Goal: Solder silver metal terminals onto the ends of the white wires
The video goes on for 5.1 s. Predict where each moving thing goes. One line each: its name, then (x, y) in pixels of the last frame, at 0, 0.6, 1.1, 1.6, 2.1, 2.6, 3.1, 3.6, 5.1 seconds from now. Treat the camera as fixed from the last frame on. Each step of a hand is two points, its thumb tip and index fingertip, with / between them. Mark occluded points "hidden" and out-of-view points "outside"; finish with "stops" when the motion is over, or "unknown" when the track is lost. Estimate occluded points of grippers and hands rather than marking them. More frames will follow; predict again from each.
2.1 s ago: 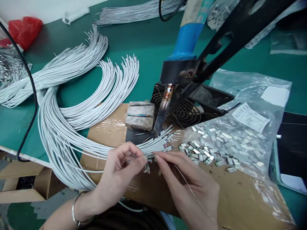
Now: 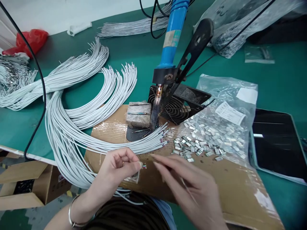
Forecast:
white wire: (94, 173) (93, 174) (96, 172) (97, 167) (97, 168) (97, 169) (97, 169) (97, 168) (102, 164)
silver metal terminal: (178, 170) (166, 172) (157, 173) (149, 169) (156, 171) (153, 169) (154, 170) (151, 165) (151, 161)
thin solder wire: (186, 187) (185, 184) (184, 182) (178, 185) (183, 181) (185, 193) (187, 193) (186, 189) (183, 183)
left hand: (145, 161)/(136, 169) (151, 165)/(141, 172) (144, 161)/(141, 168) (140, 165)/(144, 170) (142, 158)/(141, 165) (145, 158)/(141, 165) (147, 161)/(142, 166) (142, 160)/(141, 168) (145, 159)/(147, 164)
right hand: (160, 165)/(152, 160) (157, 175)/(139, 168) (157, 167)/(151, 162) (149, 166)/(142, 165) (157, 164)/(153, 163) (154, 168)/(149, 162) (155, 167)/(150, 163) (154, 162)/(152, 163) (153, 157)/(150, 158)

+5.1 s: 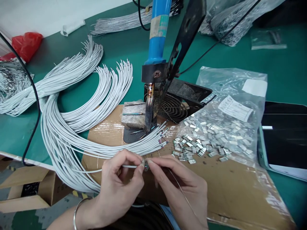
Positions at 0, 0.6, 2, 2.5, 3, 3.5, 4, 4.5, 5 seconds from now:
white wire: (94, 171) (94, 166) (98, 154) stops
silver metal terminal: (146, 165) (146, 152) (148, 134) stops
thin solder wire: (181, 190) (164, 157) (184, 165) (185, 167) (184, 166) (184, 167) (185, 168) (184, 166) (184, 165)
left hand: (141, 164)/(142, 169) (140, 153)/(139, 155) (142, 135)/(142, 138) stops
right hand: (149, 161)/(146, 163) (172, 156)/(170, 169) (160, 140)/(162, 152) (158, 141)/(161, 152) stops

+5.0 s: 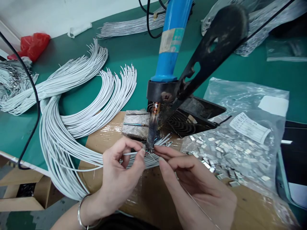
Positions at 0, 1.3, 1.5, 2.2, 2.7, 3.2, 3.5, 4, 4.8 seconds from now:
right hand: (161, 161)/(162, 174) (159, 158)/(161, 171) (159, 158)/(160, 172) (158, 159)/(161, 171) (159, 159)/(161, 171) (158, 159)/(161, 171) (158, 158)/(161, 170) (159, 159)/(160, 170) (158, 157)/(159, 168)

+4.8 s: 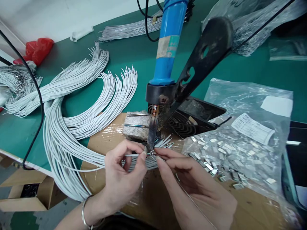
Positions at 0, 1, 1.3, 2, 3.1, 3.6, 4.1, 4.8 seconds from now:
thin solder wire: (189, 195) (189, 196) (187, 194) (187, 194) (182, 198) (183, 197) (203, 174) (199, 213)
right hand: (159, 159)/(160, 169) (160, 158)/(160, 170) (158, 158)/(160, 168) (158, 162)/(159, 169) (156, 161)/(155, 165) (159, 160)/(159, 165) (202, 169)/(205, 172) (175, 170)/(172, 181)

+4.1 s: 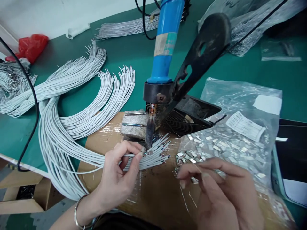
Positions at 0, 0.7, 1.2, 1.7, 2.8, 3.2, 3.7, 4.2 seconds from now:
thin solder wire: (199, 171) (195, 208) (189, 211) (186, 207) (185, 198) stops
right hand: (198, 166)/(200, 169) (172, 168)/(169, 178) (164, 169)/(163, 180) (161, 169)/(161, 181) (160, 163)/(160, 173) stops

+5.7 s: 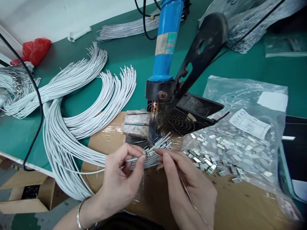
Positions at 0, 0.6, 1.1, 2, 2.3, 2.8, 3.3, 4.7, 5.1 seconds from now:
white wire: (94, 172) (94, 173) (95, 177) (132, 202) stops
silver metal terminal: (152, 153) (150, 156) (153, 160) (162, 223) stops
thin solder wire: (189, 195) (182, 196) (183, 180) outside outside outside outside outside outside
white wire: hidden hidden hidden (133, 171) (132, 192) (127, 188) (128, 189) (122, 204) (123, 205)
silver metal terminal: hidden hidden hidden (178, 175) (177, 174) (186, 176) (183, 176) (143, 205) hidden
left hand: (142, 154)/(142, 162) (143, 162)/(144, 167) (143, 164)/(144, 170) (124, 173)/(127, 174) (120, 193)/(126, 199) (144, 187)/(138, 186) (142, 188)/(144, 181) (140, 204)/(135, 207) (140, 205)/(136, 208)
right hand: (165, 153)/(156, 150) (155, 158)/(148, 153) (186, 162)/(161, 152) (206, 189)/(194, 185) (180, 176)/(177, 172) (188, 181)/(186, 178) (183, 178)/(181, 177) (145, 203)/(138, 199) (161, 196)/(153, 194)

